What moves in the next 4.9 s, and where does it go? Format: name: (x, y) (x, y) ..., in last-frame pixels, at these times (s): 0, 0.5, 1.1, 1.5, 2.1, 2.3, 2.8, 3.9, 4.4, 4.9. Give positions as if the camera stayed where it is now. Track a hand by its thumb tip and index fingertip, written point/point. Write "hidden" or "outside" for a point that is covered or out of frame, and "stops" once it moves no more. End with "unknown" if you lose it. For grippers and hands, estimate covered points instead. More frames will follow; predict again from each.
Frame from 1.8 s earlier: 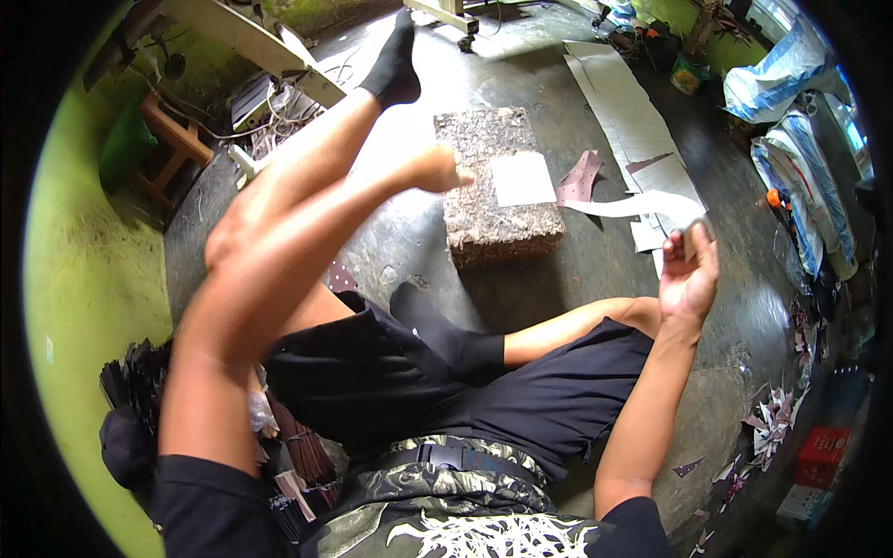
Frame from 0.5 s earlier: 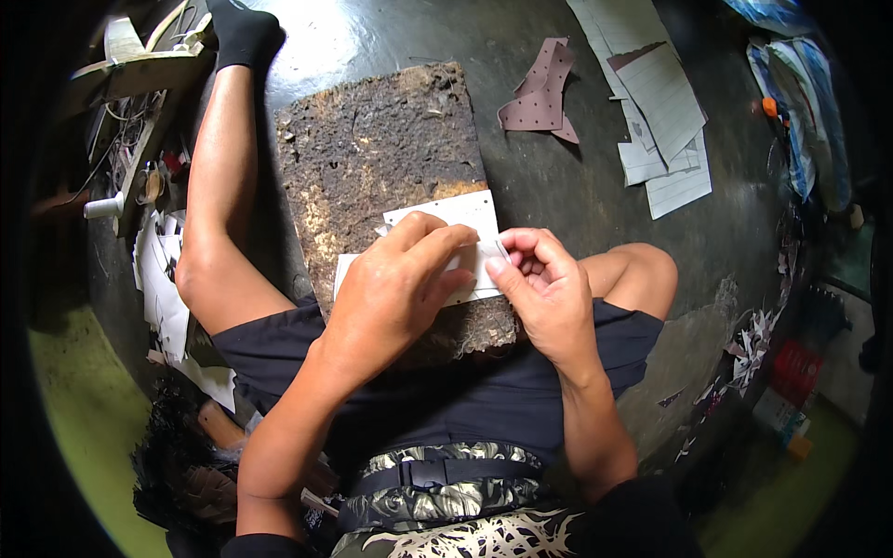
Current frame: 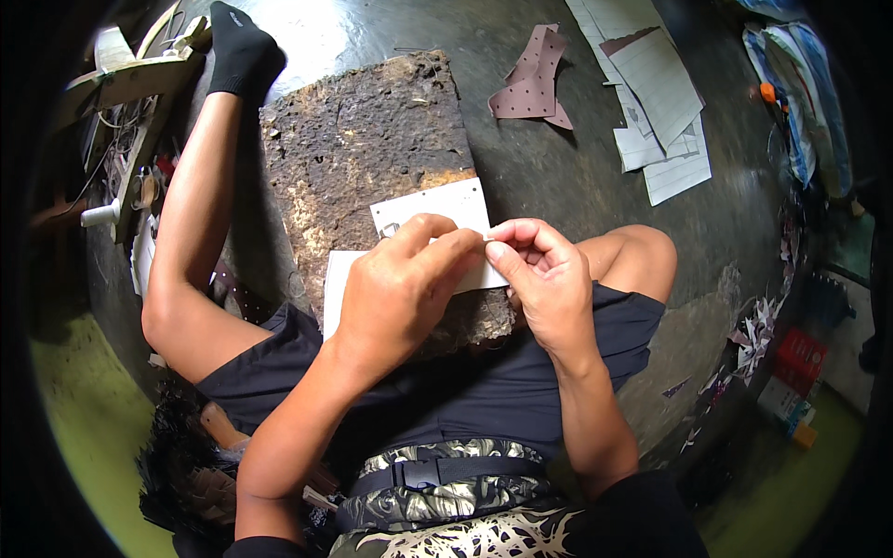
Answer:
mauve dotted shoe upper piece with white backing: (474, 273) (487, 272) (487, 274) (486, 275) (483, 278) (478, 281) (450, 314) (484, 298) (494, 294) (499, 293)
left hand: (465, 261)/(475, 238) (461, 266)/(479, 240) (455, 279)/(482, 241) (463, 274)/(484, 240) stops
right hand: (489, 247)/(487, 236) (496, 234)/(490, 234) (491, 230)/(486, 237) (495, 223)/(493, 232) (491, 219)/(487, 237) (493, 215)/(491, 234) (501, 208)/(497, 227) (505, 199)/(508, 216) (509, 195)/(515, 210) (513, 195)/(520, 208)

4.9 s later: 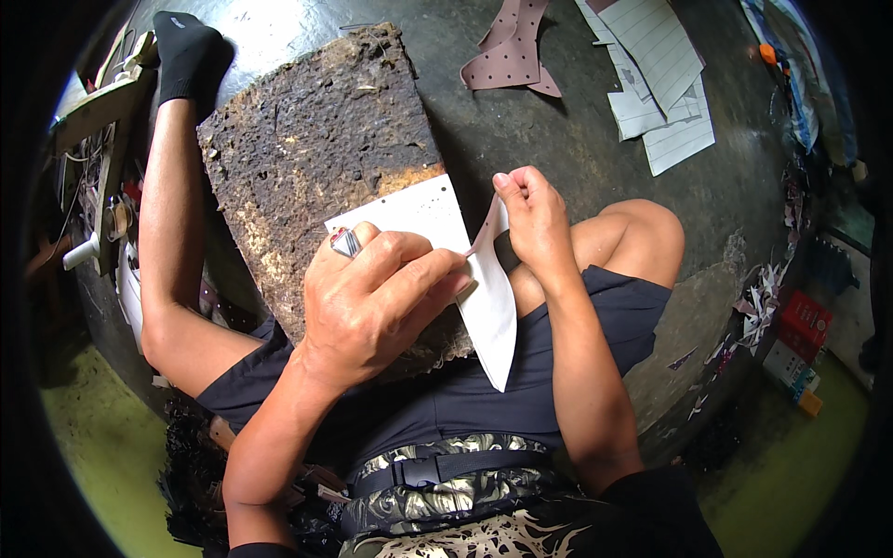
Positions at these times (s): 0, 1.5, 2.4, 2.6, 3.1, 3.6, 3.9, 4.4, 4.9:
mauve dotted shoe upper piece with white backing: (488, 290) (361, 314) (432, 326) (433, 324) (434, 323) (435, 321) (437, 319) (435, 317) (438, 311)
left hand: (450, 281)/(451, 263) (405, 329)/(416, 269) (452, 266)/(453, 230) (448, 262)/(457, 226) (440, 269)/(458, 224) (439, 272)/(455, 227) (441, 268)/(454, 226) (448, 265)/(444, 238) (447, 265)/(444, 240)
right hand: (498, 174)/(507, 187) (454, 318)/(422, 259) (468, 232)/(463, 215) (470, 230)/(465, 216) (467, 206)/(461, 215) stops

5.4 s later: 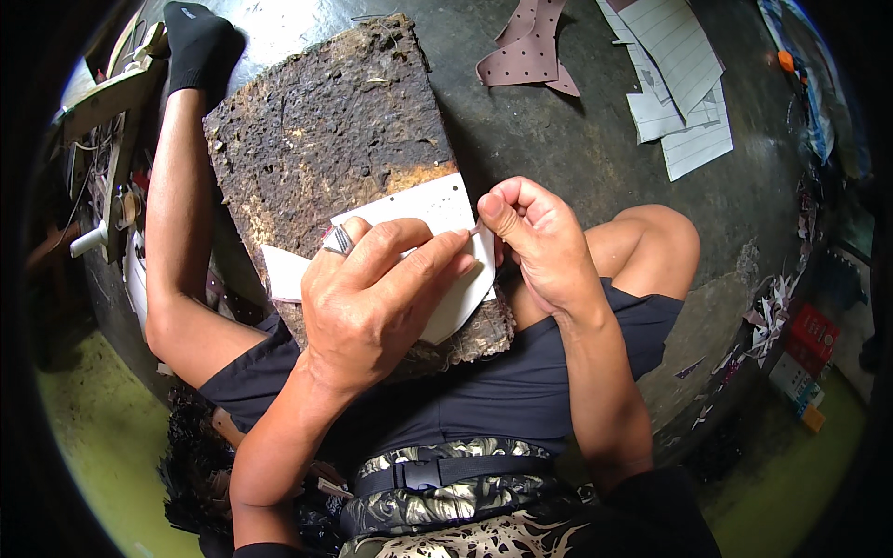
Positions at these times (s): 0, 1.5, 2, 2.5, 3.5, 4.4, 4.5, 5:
mauve dotted shoe upper piece with white backing: (455, 307) (485, 287) (490, 279) (505, 262) (505, 258) (507, 251) (507, 251) (508, 243)
left hand: (452, 269)/(452, 240) (455, 272)/(456, 252) (453, 277)/(456, 253) (458, 272)/(458, 254) (452, 278)/(461, 256) (448, 281)/(463, 253) (447, 281)/(460, 252) (452, 275)/(456, 250)
right hand: (482, 197)/(477, 207) (477, 169)/(487, 186) (479, 161)/(498, 177) (526, 188)/(503, 190) (477, 211)/(505, 178) (477, 209)/(504, 169) (477, 207)/(505, 169) (482, 204)/(511, 168)

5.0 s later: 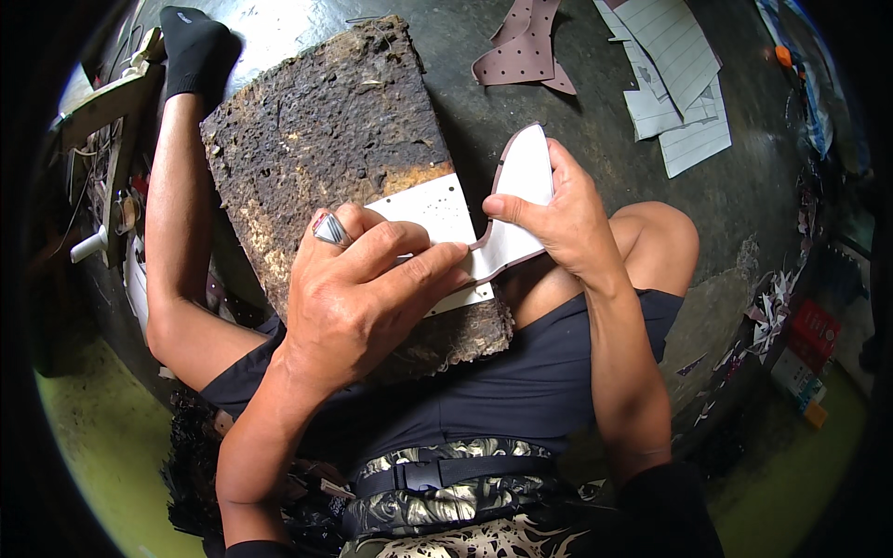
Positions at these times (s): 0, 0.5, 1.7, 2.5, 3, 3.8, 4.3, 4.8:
mauve dotted shoe upper piece with white backing: (505, 243) (508, 235) (536, 190) (550, 177) outside (523, 40) stops
mauve dotted shoe upper piece with white backing: hidden hidden hidden hidden hidden (147, 341) (432, 277) (465, 289)
left hand: (449, 276)/(452, 250) (445, 273)/(450, 245) (458, 266)/(452, 244) (458, 264)/(486, 226) (340, 336)/(332, 317) (129, 350)/(128, 335) (439, 388)/(439, 384) (443, 271)/(436, 233)
right hand: (479, 204)/(508, 168) (488, 199)/(513, 166) (485, 212)/(512, 181) (499, 195)/(531, 166) (614, 33)/outside (567, 195)/(574, 162) (493, 261)/(495, 241) (598, 410)/(591, 412)

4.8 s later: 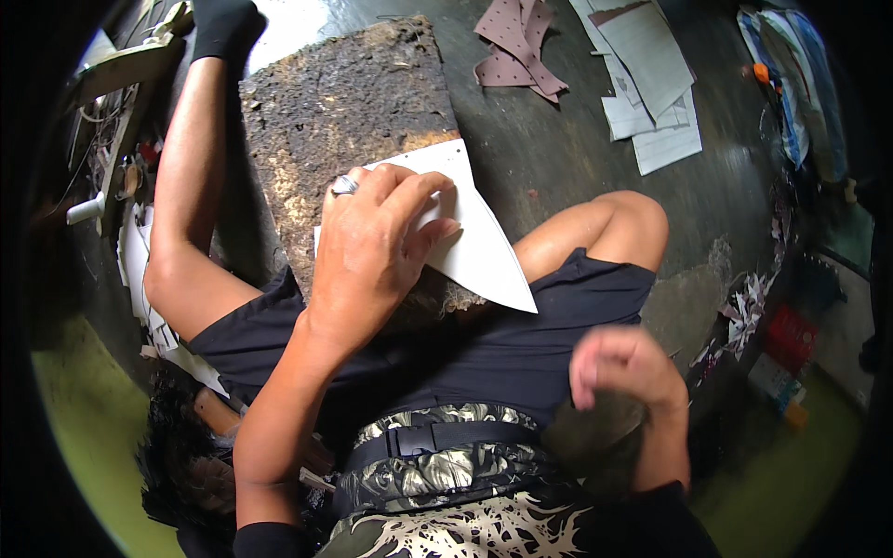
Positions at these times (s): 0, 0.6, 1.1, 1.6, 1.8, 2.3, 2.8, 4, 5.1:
mauve dotted shoe upper piece with white backing: (463, 244) (448, 233) (397, 202) (393, 200) (393, 201) (411, 221) (471, 237) (463, 244) (471, 249)
left hand: (444, 230)/(442, 193) (417, 213)/(417, 175) (375, 179)/(362, 143) (371, 178)/(358, 140) (369, 177)/(359, 140) (379, 185)/(381, 148) (454, 224)/(446, 182) (450, 222)/(459, 184) (459, 229)/(464, 198)
right hand: (584, 372)/(577, 376) (472, 506)/(456, 505) (459, 517)/(441, 516) (468, 520)/(448, 519) (468, 518)/(448, 518) (481, 518)/(464, 519) (519, 477)/(506, 477) (465, 200)/(466, 182) (474, 185)/(468, 189)

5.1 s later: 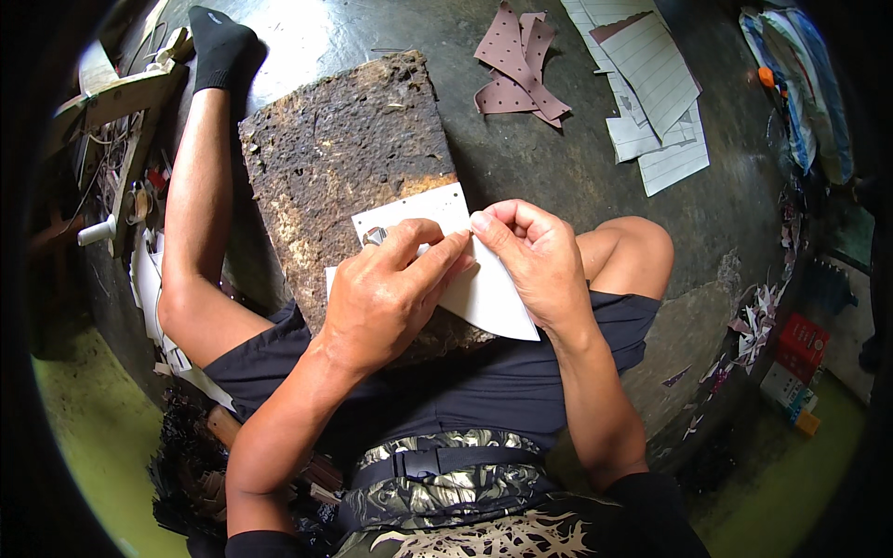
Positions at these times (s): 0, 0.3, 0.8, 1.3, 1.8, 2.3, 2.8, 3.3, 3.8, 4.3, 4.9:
mauve dotted shoe upper piece with white backing: (472, 286) (472, 287) (470, 285) (476, 280) (484, 268) (487, 253) (489, 246) (493, 240) (498, 234) (514, 205) (354, 276)
left hand: (460, 268)/(463, 238) (463, 266)/(465, 237) (462, 264)/(462, 240) (457, 273)/(455, 248) (457, 272)/(454, 250) (455, 273)/(456, 248) (455, 275)/(458, 249) (448, 275)/(454, 245) (451, 271)/(454, 241) (450, 298)/(460, 275) (474, 304)/(484, 253)
right hand: (474, 222)/(469, 225) (471, 219)/(470, 222) (470, 212)/(478, 222) (477, 209)/(483, 219) (481, 200)/(488, 209) (484, 191)/(496, 199) (489, 185)/(504, 194) (495, 183)/(511, 190) (506, 183)/(521, 190) (516, 124)/(529, 116) (496, 216)/(496, 198)

